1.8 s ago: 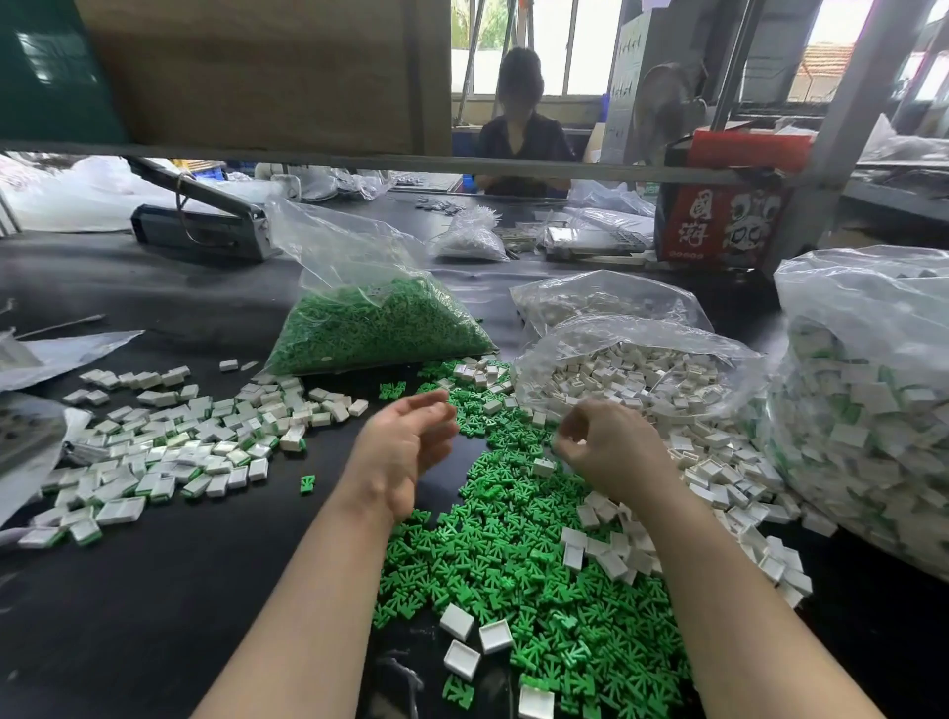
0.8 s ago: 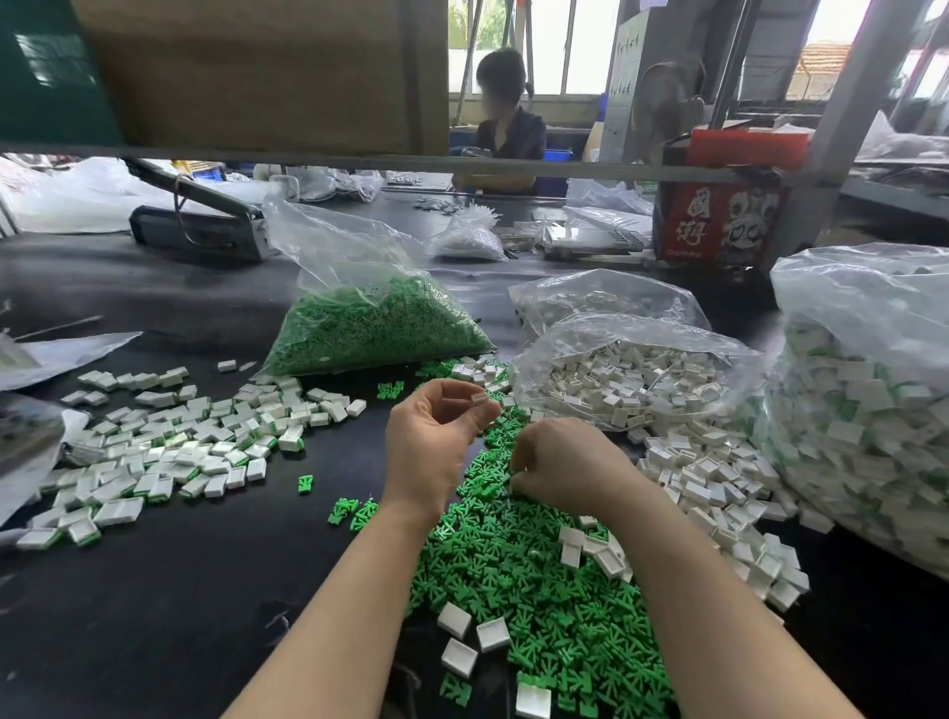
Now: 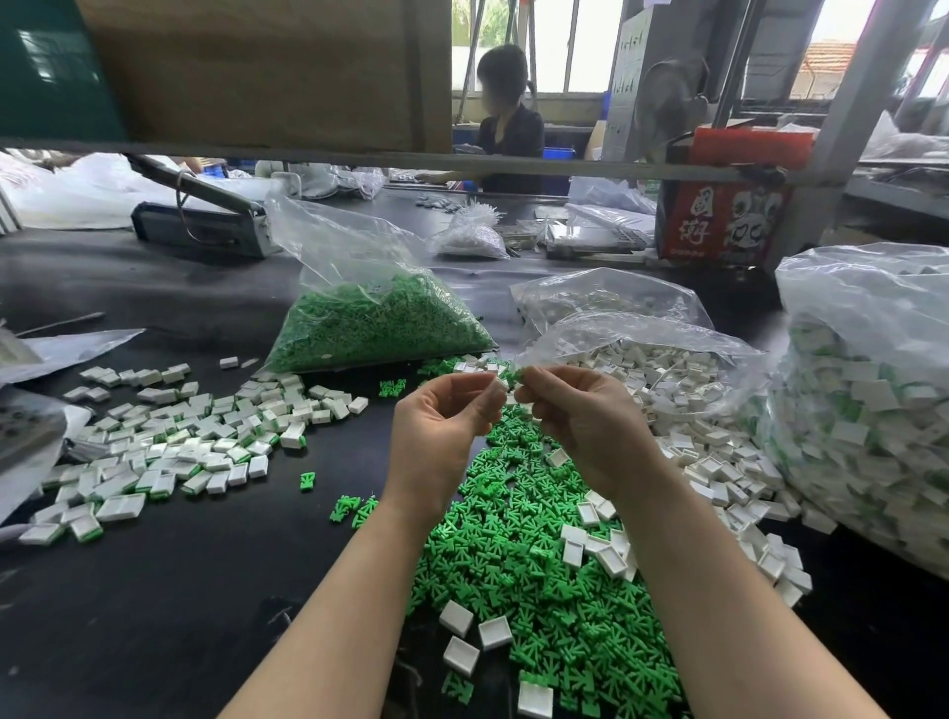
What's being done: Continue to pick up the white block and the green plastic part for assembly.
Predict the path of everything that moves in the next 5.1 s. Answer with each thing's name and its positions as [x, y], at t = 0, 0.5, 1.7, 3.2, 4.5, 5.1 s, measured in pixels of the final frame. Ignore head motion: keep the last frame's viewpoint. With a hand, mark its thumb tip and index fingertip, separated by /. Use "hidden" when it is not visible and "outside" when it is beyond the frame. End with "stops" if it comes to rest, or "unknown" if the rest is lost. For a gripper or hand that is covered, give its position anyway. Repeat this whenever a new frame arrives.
small white plastic block: [497, 381] [498, 387] [497, 409] hidden hidden hidden
green plastic clip: [512, 379] [505, 380] [504, 409] hidden [495, 395] hidden
left hand: [504, 390]/[498, 381] [503, 396]/[502, 377] [495, 413]/[494, 445] [495, 413]/[508, 441] [487, 402]/[501, 404] [495, 402]/[503, 404]
right hand: [527, 378]/[518, 382] [514, 378]/[511, 386] [506, 404]/[518, 435] [494, 430]/[501, 432] [499, 382]/[467, 421] [492, 384]/[461, 425]

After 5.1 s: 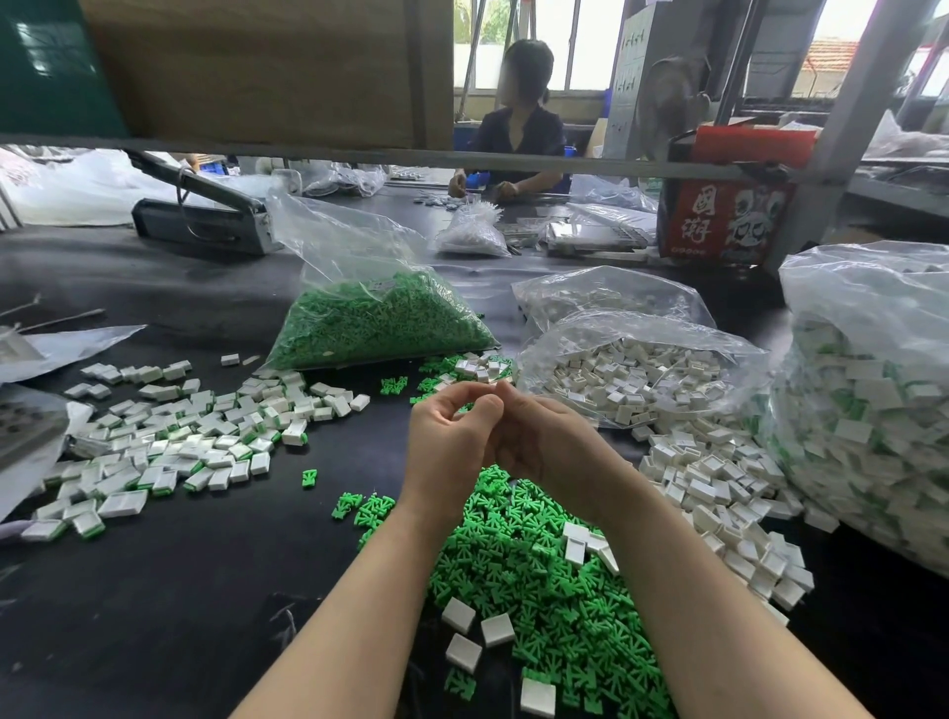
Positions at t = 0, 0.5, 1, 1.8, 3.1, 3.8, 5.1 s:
right hand: [495, 382]/[463, 423] [495, 385]/[467, 434] [502, 378]/[475, 434] [505, 378]/[476, 433] [496, 385]/[463, 427] [492, 390]/[479, 433] [505, 374]/[488, 422]

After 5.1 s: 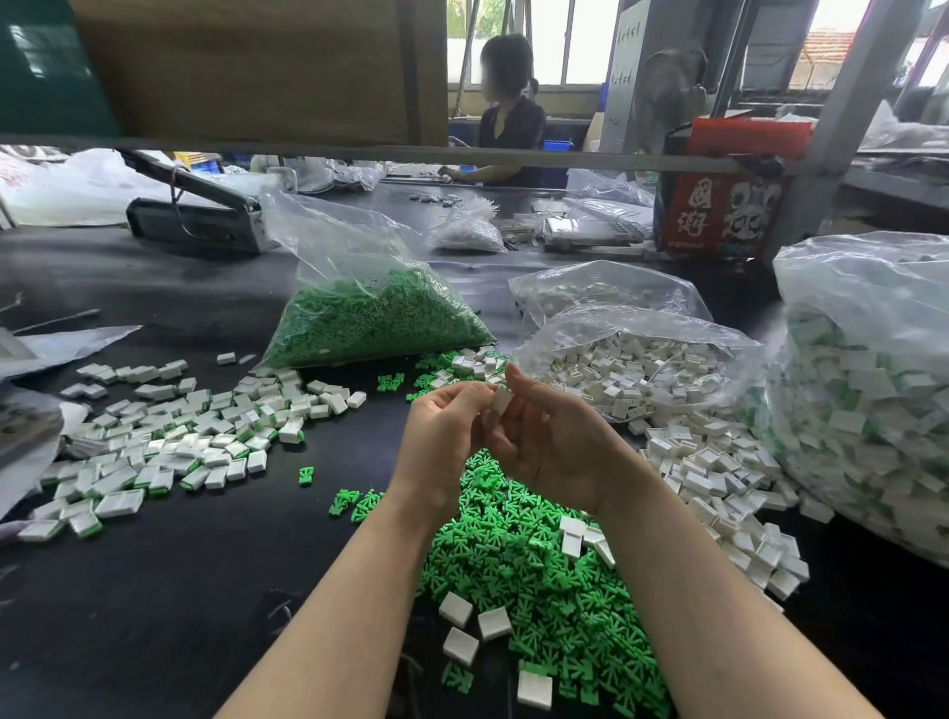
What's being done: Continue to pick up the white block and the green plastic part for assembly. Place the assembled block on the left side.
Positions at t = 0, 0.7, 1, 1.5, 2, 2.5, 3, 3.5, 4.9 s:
small white plastic block: [501, 400] [493, 409] [494, 410] [488, 424] [486, 426] [483, 429] [498, 400] [466, 384] hidden
left hand: [490, 394]/[500, 412] [491, 390]/[496, 411] [488, 390]/[494, 408] [490, 400]/[508, 409] [500, 401]/[503, 418] [494, 405]/[499, 421] [491, 393]/[508, 404] [461, 379]/[472, 380] [473, 442]/[466, 434]
right hand: [500, 369]/[483, 417] [491, 382]/[473, 421] [490, 382]/[474, 424] [482, 401]/[477, 432] [475, 405]/[479, 424] [475, 411]/[478, 432] [503, 369]/[484, 414] [511, 382]/[495, 431] [604, 433]/[605, 432]

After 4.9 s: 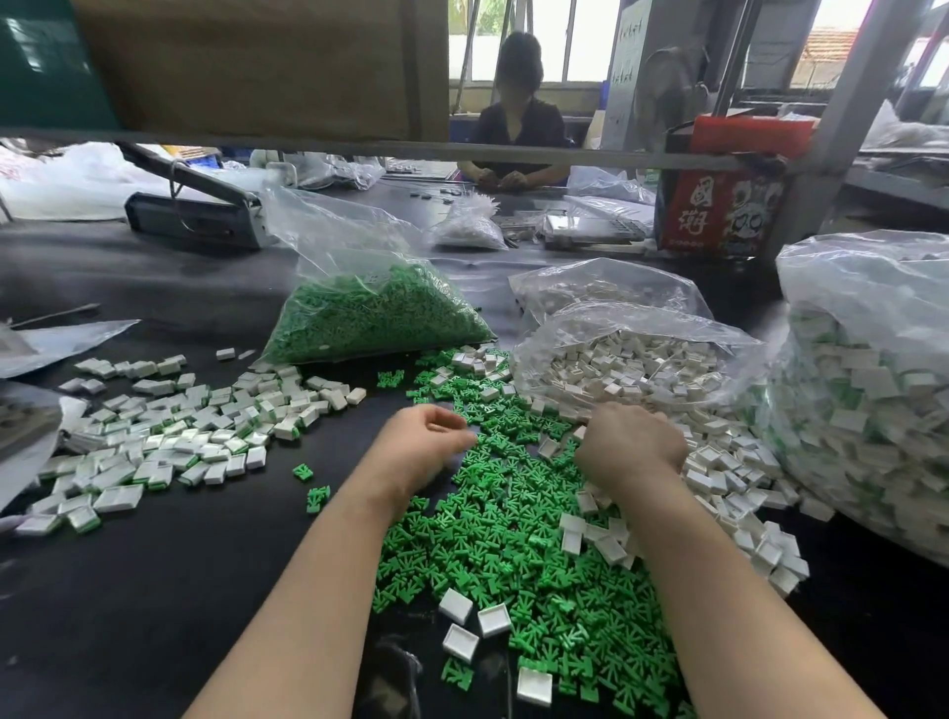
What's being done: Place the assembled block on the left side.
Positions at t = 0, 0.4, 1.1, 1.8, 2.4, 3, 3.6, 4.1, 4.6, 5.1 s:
small white plastic block: hidden hidden [499, 421] [479, 394] [484, 382] [491, 384] [488, 379] [492, 378] [500, 384] [485, 386]
green plastic clip: hidden hidden hidden [500, 415] [505, 385] [502, 381] [500, 373] [504, 368] stops
left hand: [473, 439]/[466, 431] [499, 483]/[504, 453] [501, 418]/[496, 420] [484, 405]/[467, 388] [488, 387]/[471, 375] [495, 384]/[475, 376] [499, 389]/[487, 380] [499, 390]/[490, 380] [509, 399]/[504, 391] [480, 377]/[492, 386]
right hand: [605, 430]/[605, 430] [557, 433]/[542, 410] [492, 418]/[482, 389] [500, 419]/[496, 417] [511, 391]/[510, 391] [499, 393]/[508, 390] [511, 374]/[505, 360] [509, 381]/[507, 359] [507, 381]/[509, 378] [514, 370]/[512, 368]

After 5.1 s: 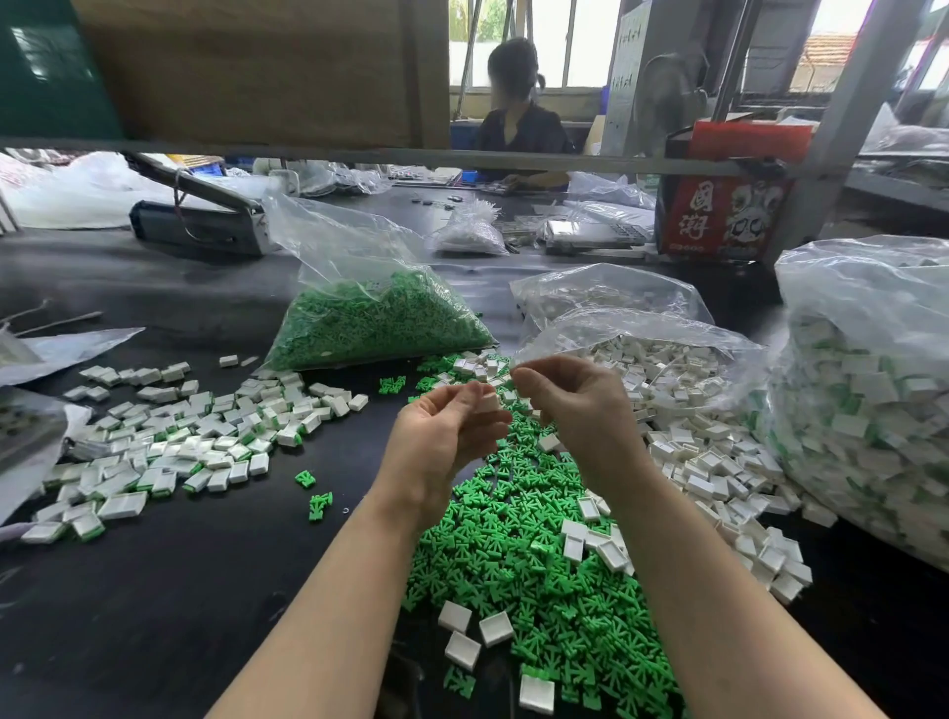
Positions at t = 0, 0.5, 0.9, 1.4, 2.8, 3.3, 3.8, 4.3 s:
small white plastic block: [486, 393] [490, 382] [493, 385] [496, 390] [493, 415] hidden hidden hidden
green plastic clip: [512, 375] [502, 374] [502, 376] [502, 390] [501, 404] [498, 422] hidden hidden
left hand: [481, 384]/[493, 393] [484, 392]/[486, 374] [499, 391]/[500, 389] [498, 400]/[501, 394] [492, 416]/[487, 442] [499, 428]/[484, 461] [504, 435]/[497, 461] [483, 401]/[498, 426]
right hand: [515, 377]/[512, 375] [509, 379]/[508, 383] [512, 372]/[510, 381] [504, 390]/[510, 395] [500, 403]/[515, 433] [497, 421]/[516, 443] [496, 434]/[508, 456] [480, 425]/[484, 416]

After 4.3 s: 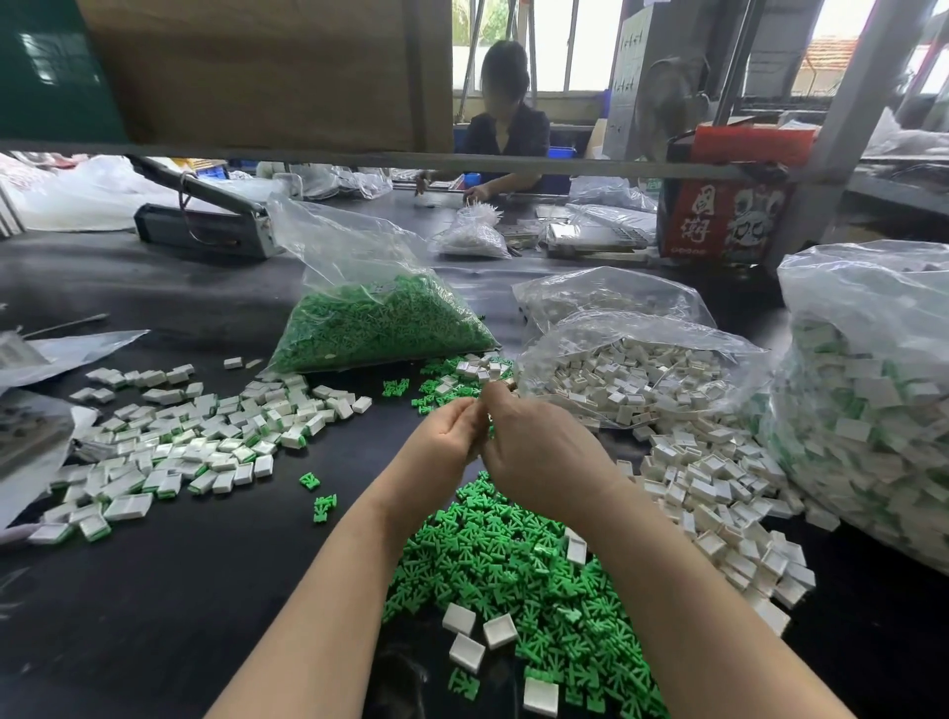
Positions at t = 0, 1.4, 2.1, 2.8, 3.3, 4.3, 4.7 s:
left hand: [487, 404]/[501, 429] [496, 398]/[506, 399] [486, 396]/[494, 408] [487, 405]/[485, 416] [511, 384]/[511, 383] [287, 401]/[298, 390] [415, 389]/[428, 384]
right hand: [484, 428]/[488, 419] [500, 371]/[462, 416] [483, 386]/[460, 418] [481, 392]/[476, 435] [522, 362]/[511, 424] [568, 431]/[554, 428] [556, 435]/[557, 425]

